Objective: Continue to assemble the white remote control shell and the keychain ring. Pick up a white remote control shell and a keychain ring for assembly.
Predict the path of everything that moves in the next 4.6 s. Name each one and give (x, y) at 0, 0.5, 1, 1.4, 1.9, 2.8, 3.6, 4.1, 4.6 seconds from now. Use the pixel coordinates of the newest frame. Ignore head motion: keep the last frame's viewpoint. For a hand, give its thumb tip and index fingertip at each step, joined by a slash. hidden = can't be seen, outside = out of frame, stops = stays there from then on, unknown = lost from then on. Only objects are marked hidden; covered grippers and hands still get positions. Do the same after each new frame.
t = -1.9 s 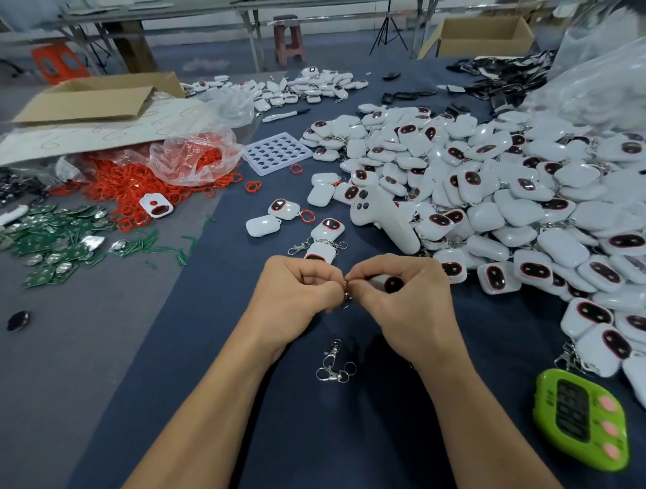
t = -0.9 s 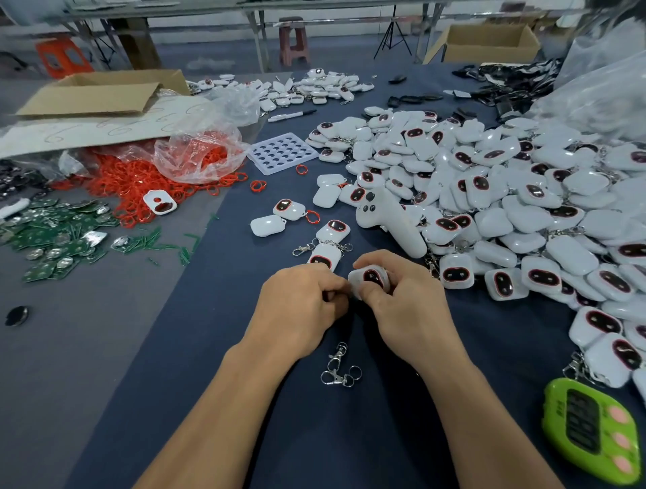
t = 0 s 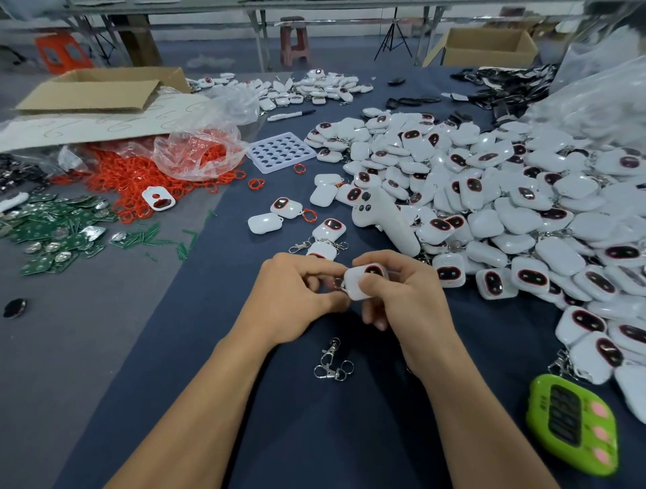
white remote control shell: (364, 281) (360, 280) (364, 272) (363, 271) (372, 267) (370, 269) (404, 236) hidden hidden
white remote control shell: hidden hidden hidden hidden (488, 349) (488, 349) (488, 349) (465, 340) (399, 327)
metal keychain ring with clasp: (339, 285) (338, 283) (337, 278) (337, 274) (350, 269) (349, 274) (369, 245) hidden hidden
left hand: (348, 298)/(357, 278) (347, 289)/(343, 283) (344, 287)/(345, 284) (336, 274)/(340, 277) (350, 274)/(357, 267) (355, 279)/(362, 282) (319, 266)/(325, 256) (305, 308)/(336, 304) (333, 356)/(343, 341)
right hand: (362, 283)/(353, 269) (358, 283)/(348, 270) (354, 271)/(351, 255) (352, 273)/(358, 260) (366, 262)/(364, 257) (371, 260)/(362, 258) (405, 235)/(400, 231) (469, 325)/(453, 303) (402, 323)/(381, 311)

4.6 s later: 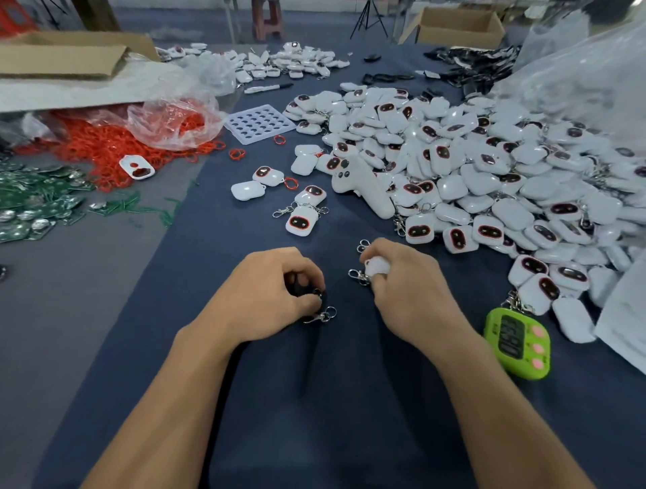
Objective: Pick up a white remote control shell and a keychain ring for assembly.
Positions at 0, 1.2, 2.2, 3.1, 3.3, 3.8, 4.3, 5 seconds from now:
white remote control shell: (376, 267) (330, 258) (335, 234) (327, 244) (351, 229) (325, 238) (316, 241) (318, 244)
metal keychain ring with clasp: (318, 296) (306, 237) (310, 238) (303, 251) (255, 229) (298, 246) (299, 247) (302, 252)
left hand: (319, 303)/(327, 289) (299, 243)/(304, 217) (305, 236)/(310, 223) (291, 254)/(303, 247) (254, 235)/(259, 223) (298, 265)/(299, 263) (296, 265)/(303, 267) (297, 269)/(304, 269)
right hand: (379, 275)/(361, 264) (314, 241)/(308, 246) (316, 237)/(310, 233) (316, 232)/(311, 228) (349, 214)/(361, 196) (321, 250)/(309, 226) (318, 246)/(315, 237) (317, 247)/(314, 238)

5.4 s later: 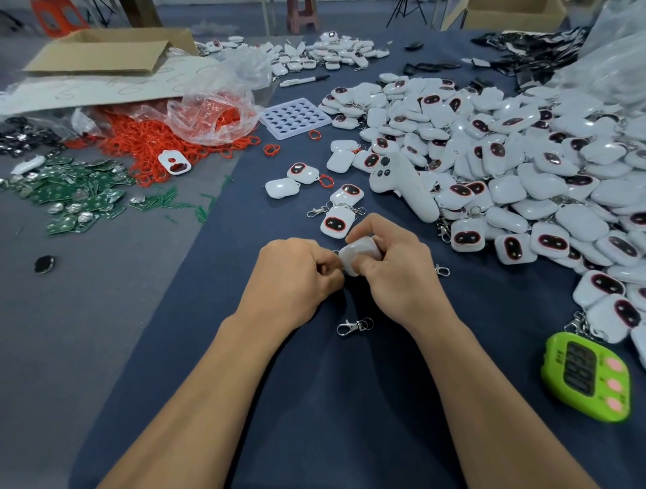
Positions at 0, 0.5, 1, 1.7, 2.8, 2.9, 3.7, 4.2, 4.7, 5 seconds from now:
white remote control shell: (359, 255) (363, 252) (367, 247) (369, 244) (363, 239) (364, 236) (370, 237) (363, 242) (367, 237) (363, 244)
metal keychain ring with clasp: (336, 256) (340, 259) (341, 267) (343, 253) (339, 247) (342, 241) (346, 240) (338, 251) (345, 238) (337, 252)
left hand: (334, 270)/(341, 274) (333, 266)/(342, 259) (344, 253)/(341, 256) (340, 254)/(333, 269) (331, 251)/(317, 277) (337, 246)/(332, 266) (344, 243)/(343, 251) (328, 255)/(318, 279) (347, 240)/(331, 272) (334, 252)/(322, 278)
right hand: (354, 255)/(351, 244) (363, 258)/(356, 243) (362, 252)/(360, 234) (362, 245)/(360, 232) (356, 241)/(352, 227) (361, 235)/(354, 222) (370, 238)/(360, 227) (360, 245)/(352, 233) (364, 235)/(354, 225) (352, 250)/(353, 238)

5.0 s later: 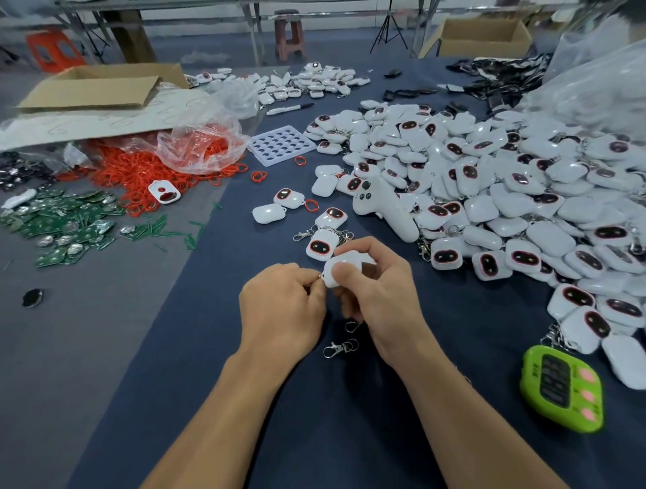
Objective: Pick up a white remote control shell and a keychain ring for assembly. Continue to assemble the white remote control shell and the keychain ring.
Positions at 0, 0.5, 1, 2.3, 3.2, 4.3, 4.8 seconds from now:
white remote control shell: (345, 267) (512, 197) hidden hidden hidden hidden hidden
white remote control shell: (437, 279) (437, 279) (370, 266) (367, 272) (373, 269) (367, 272) (385, 262)
metal keychain ring with clasp: (353, 325) (353, 325) (353, 325) (339, 282) (339, 278) (338, 282) (311, 265)
left hand: (319, 275)/(309, 301) (318, 275)/(327, 275) (329, 287)/(342, 289) (334, 274)/(343, 270) (329, 278)/(341, 271) (329, 295)/(340, 291) (309, 270)/(308, 272)
right hand: (336, 273)/(336, 262) (426, 229)/(440, 187) (369, 278)/(354, 250) (338, 285)/(345, 281) (344, 277)/(344, 275) (344, 285)/(337, 288) (367, 282)/(361, 268)

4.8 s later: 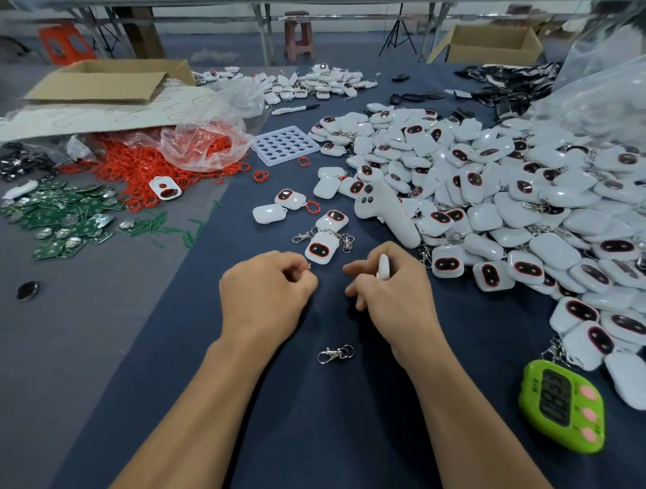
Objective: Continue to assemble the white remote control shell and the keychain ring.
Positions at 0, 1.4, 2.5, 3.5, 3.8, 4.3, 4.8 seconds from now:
white remote control shell: (384, 268) (352, 276) (357, 271) (355, 268) stops
metal keychain ring with clasp: (309, 268) (323, 292) (335, 283) (333, 273) (327, 278) (325, 273) (324, 288)
left hand: (306, 273)/(306, 275) (329, 292)/(335, 294) (335, 269)/(339, 273) (333, 276)/(338, 279) (322, 281)/(324, 287) (320, 277)/(324, 291) (328, 277)/(335, 283)
right hand: (365, 288)/(360, 273) (350, 273)/(338, 259) (358, 271)/(351, 260) (356, 263)/(352, 254) (350, 268)/(349, 257) (349, 266)/(348, 255) (352, 260)/(348, 252)

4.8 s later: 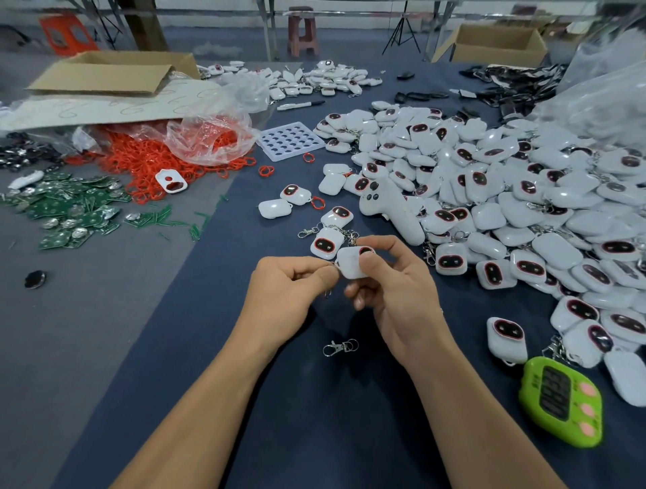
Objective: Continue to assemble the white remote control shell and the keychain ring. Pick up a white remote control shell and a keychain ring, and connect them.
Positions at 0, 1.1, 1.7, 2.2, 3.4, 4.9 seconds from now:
white remote control shell: (356, 262) (364, 270) (559, 167) stops
white remote control shell: (507, 340) (507, 340) (487, 332) (472, 326) (380, 299) hidden
metal keychain ring with clasp: (341, 348) (341, 348) (341, 348) (361, 342) (354, 284) (349, 283)
left hand: (334, 271)/(341, 277) (326, 278)/(334, 266) (358, 315)/(371, 309) (357, 340)/(355, 339) (356, 280)/(368, 269) (340, 265)/(354, 254)
right hand: (358, 255)/(355, 247) (352, 274)/(347, 257) (482, 333)/(455, 302) (479, 324)/(446, 293) (362, 269)/(356, 266) (351, 261)/(342, 263)

